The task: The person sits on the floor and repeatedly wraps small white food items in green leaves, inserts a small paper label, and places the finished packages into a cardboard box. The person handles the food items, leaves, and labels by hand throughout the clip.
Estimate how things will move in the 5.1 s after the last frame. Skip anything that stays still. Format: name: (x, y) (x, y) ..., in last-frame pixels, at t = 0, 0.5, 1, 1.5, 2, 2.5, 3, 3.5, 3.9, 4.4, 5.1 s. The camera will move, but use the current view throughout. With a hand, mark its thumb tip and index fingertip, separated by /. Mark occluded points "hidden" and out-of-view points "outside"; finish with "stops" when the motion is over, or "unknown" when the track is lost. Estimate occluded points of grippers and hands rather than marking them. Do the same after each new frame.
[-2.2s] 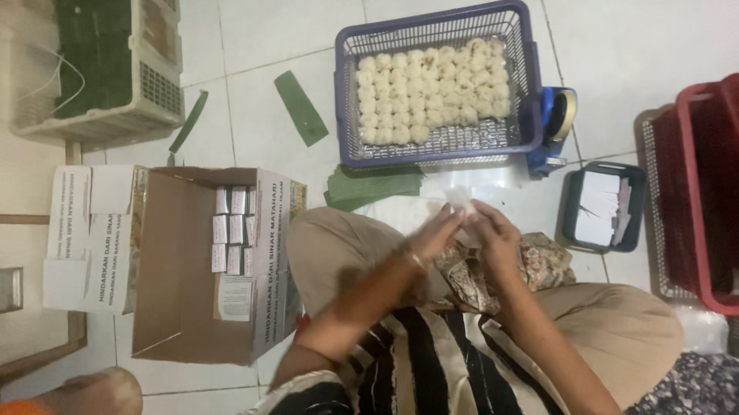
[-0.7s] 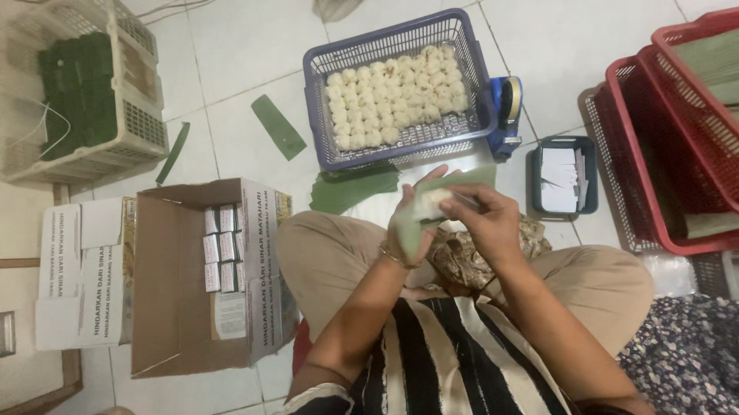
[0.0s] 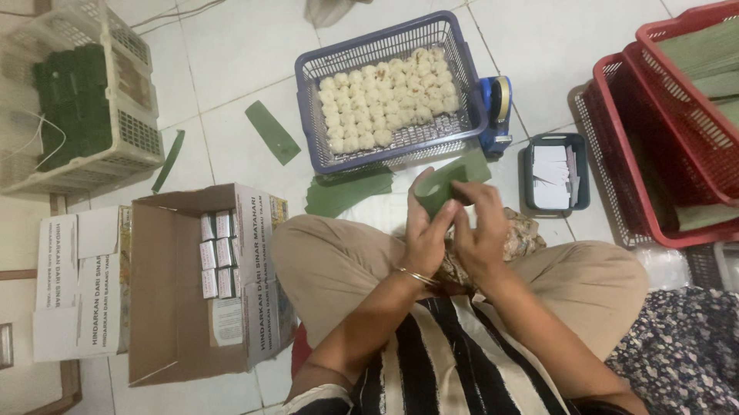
green banana leaf wrapper: (443, 189) (437, 183) (452, 197) (453, 151) (452, 157) (427, 185) (447, 196) (424, 213) (430, 200) (407, 206) (402, 215)
clear plastic wrapper: hidden hidden hidden (426, 163) (426, 161) (417, 190) (447, 196) (424, 213) (430, 200) (407, 206) (402, 215)
small white paper label: hidden hidden hidden hidden hidden hidden hidden hidden hidden (486, 201) (407, 213)
left hand: (448, 204)/(430, 169) (436, 190)/(426, 172) (404, 173)/(400, 172) (415, 151)/(410, 157) (417, 155)/(411, 158) (398, 189)/(402, 183) (450, 197)/(445, 170) (432, 206)/(425, 191) (436, 195)/(428, 179) (417, 197)/(405, 178) (411, 212)/(393, 182)
right hand: (451, 203)/(459, 181) (450, 192)/(453, 172) (448, 191)/(458, 172) (447, 141)/(457, 129) (445, 145)/(457, 132) (437, 182)/(443, 176) (464, 198)/(464, 188) (508, 189)/(504, 177) (551, 164)/(548, 164) (493, 197)/(491, 190) (419, 211)/(419, 204)

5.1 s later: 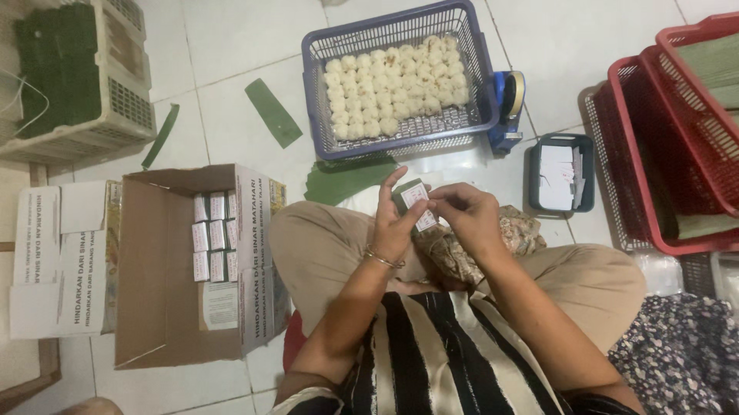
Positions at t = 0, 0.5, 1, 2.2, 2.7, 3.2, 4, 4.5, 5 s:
green banana leaf wrapper: (413, 207) (422, 193) (448, 194) (452, 185) (454, 221) (234, 226) hidden hidden hidden
clear plastic wrapper: (413, 207) (422, 193) (448, 194) (452, 185) (454, 221) (234, 226) hidden hidden hidden
small white paper label: (419, 206) (423, 183) hidden (453, 179) (454, 215) (236, 225) hidden hidden hidden
left hand: (423, 205)/(405, 173) (421, 197)/(417, 168) (437, 183)/(437, 182) (453, 204)/(455, 194) (450, 237)/(444, 209) (231, 238)/(232, 217) (252, 302)/(248, 297) (393, 170)/(399, 164) (458, 206)/(460, 205)
right hand: (432, 204)/(433, 197) (438, 210)/(435, 184) (523, 119)/(522, 115) (474, 189)/(479, 162) (458, 225)/(451, 203) (380, 228)/(384, 179) (415, 215)/(417, 197) (459, 213)/(462, 214) (489, 188)/(490, 188)

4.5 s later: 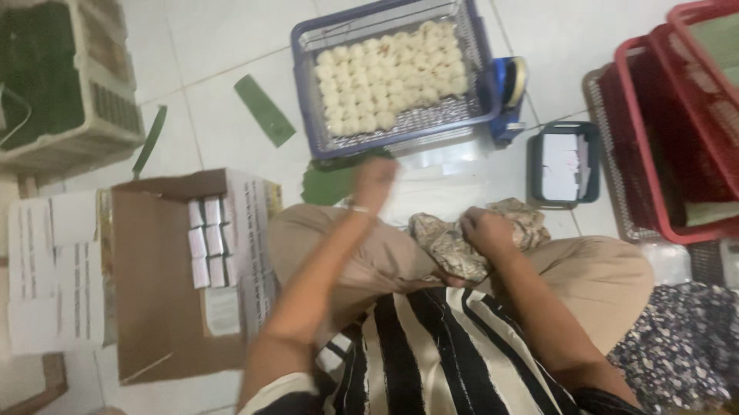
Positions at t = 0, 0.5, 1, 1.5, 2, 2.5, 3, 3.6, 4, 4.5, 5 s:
translucent plastic sheet: hidden (451, 187) (456, 192) (305, 77) (357, 103) (401, 115) (450, 164) (449, 180) (441, 176) (430, 179) (429, 183)
white rice ball: (386, 119) (386, 119) (386, 119) (386, 119) (383, 110) (402, 122) (450, 168) (441, 201) (427, 189) (432, 186) (434, 192)
left hand: (393, 171)/(399, 165) (461, 203)/(463, 202) (455, 194)/(440, 196) (294, 75)/(282, 74) (393, 102)/(394, 106) (410, 102)/(405, 102) (442, 164)/(438, 160) (426, 187)/(449, 152) (450, 194)/(439, 172) (453, 193)/(455, 171) (435, 185)/(436, 182)
right hand: (462, 212)/(465, 212) (493, 186)/(494, 185) (479, 195)/(480, 181) (466, 199)/(469, 188) (467, 192)/(468, 181) (470, 191)/(471, 182) (465, 181)/(475, 154) (442, 221)/(452, 195) (463, 199)/(468, 180) (452, 206)/(466, 177) (445, 194)/(444, 182)

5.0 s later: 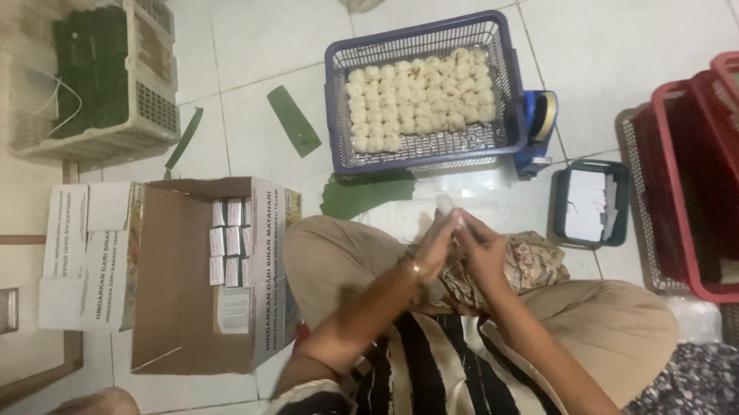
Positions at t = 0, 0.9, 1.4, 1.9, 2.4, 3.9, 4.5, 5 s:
translucent plastic sheet: (446, 211) (463, 229) (448, 236) hidden hidden hidden hidden hidden
white rice ball: (450, 219) (466, 231) (452, 238) hidden hidden hidden hidden hidden
green banana leaf wrapper: hidden (355, 186) (422, 238) (476, 239) (478, 228) (480, 176) (485, 190) (472, 221)
clear plastic wrapper: hidden hidden hidden hidden hidden (452, 173) (386, 191) (459, 224)
left hand: (452, 214)/(454, 210) (332, 193)/(326, 188) (394, 204)/(442, 214) (470, 232)/(472, 203) (464, 241)/(471, 206) (440, 165)/(438, 169) (380, 188)/(369, 185) (439, 209)/(445, 210)
right hand: (461, 226)/(461, 213) (482, 234)/(480, 223) (462, 240)/(467, 220) (479, 259)/(470, 240) (469, 256)/(487, 228) (474, 166)/(482, 155) (479, 178)/(491, 171) (482, 224)/(489, 215)

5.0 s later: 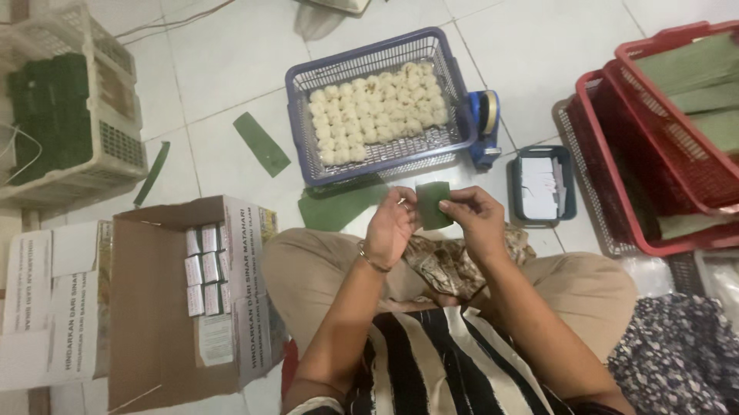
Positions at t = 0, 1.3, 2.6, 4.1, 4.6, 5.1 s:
green banana leaf wrapper: (434, 204) (428, 212) (417, 227) (379, 228) (418, 220) (438, 199)
clear plastic wrapper: (423, 207) (428, 212) (417, 227) (379, 228) (418, 220) (438, 199)
small white paper label: hidden hidden (538, 185) (384, 220) (400, 208) (415, 196)
left hand: (402, 196)/(409, 197) (438, 208)/(428, 188) (425, 221)/(415, 200) (383, 222)/(374, 198) (405, 208)/(407, 208) (423, 190)/(426, 189)
right hand: (444, 205)/(449, 197) (541, 176)/(545, 178) (534, 178)/(544, 179) (385, 251)/(389, 214) (483, 155)/(492, 140) (497, 143)/(496, 141)

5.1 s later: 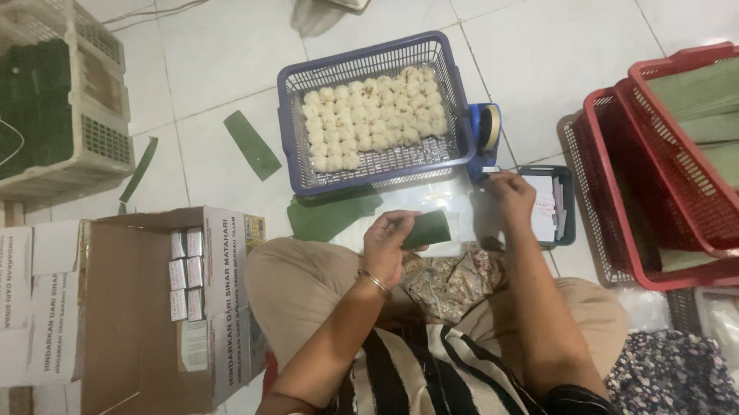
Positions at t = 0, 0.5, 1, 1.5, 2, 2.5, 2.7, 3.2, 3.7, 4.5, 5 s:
green banana leaf wrapper: (425, 229) (417, 227) (413, 262) (348, 285) (181, 327) (220, 332) (219, 328) hidden hidden hidden hidden
clear plastic wrapper: (425, 229) (417, 227) (413, 262) (348, 285) (181, 327) (220, 332) (219, 328) hidden hidden hidden hidden
small white paper label: (397, 233) (414, 221) (415, 255) (350, 280) (180, 325) (221, 329) (221, 326) hidden hidden hidden hidden
small piece of clear tape: (491, 171) (472, 203) hidden hidden hidden hidden hidden hidden hidden hidden hidden
translucent plastic sheet: hidden hidden hidden hidden hidden hidden hidden hidden (437, 235) (416, 240) (389, 219)
left hand: (409, 220)/(412, 218) (419, 245)/(419, 236) (409, 269)/(409, 258) (341, 304)/(332, 271) (193, 331)/(176, 334) (236, 338)/(228, 342) (234, 337)/(230, 336) (179, 268)/(164, 271) (441, 250)/(443, 247) (422, 234)/(413, 232) (376, 200)/(375, 200)
right hand: (493, 169)/(491, 167) (477, 199)/(474, 197) (422, 275)/(435, 248) (357, 304)/(364, 243) (350, 262)/(359, 229) (345, 267)/(350, 240) (353, 270)/(356, 244) (437, 240)/(439, 230) (458, 226)/(463, 219) (431, 241)/(424, 225) (426, 238)/(423, 222)

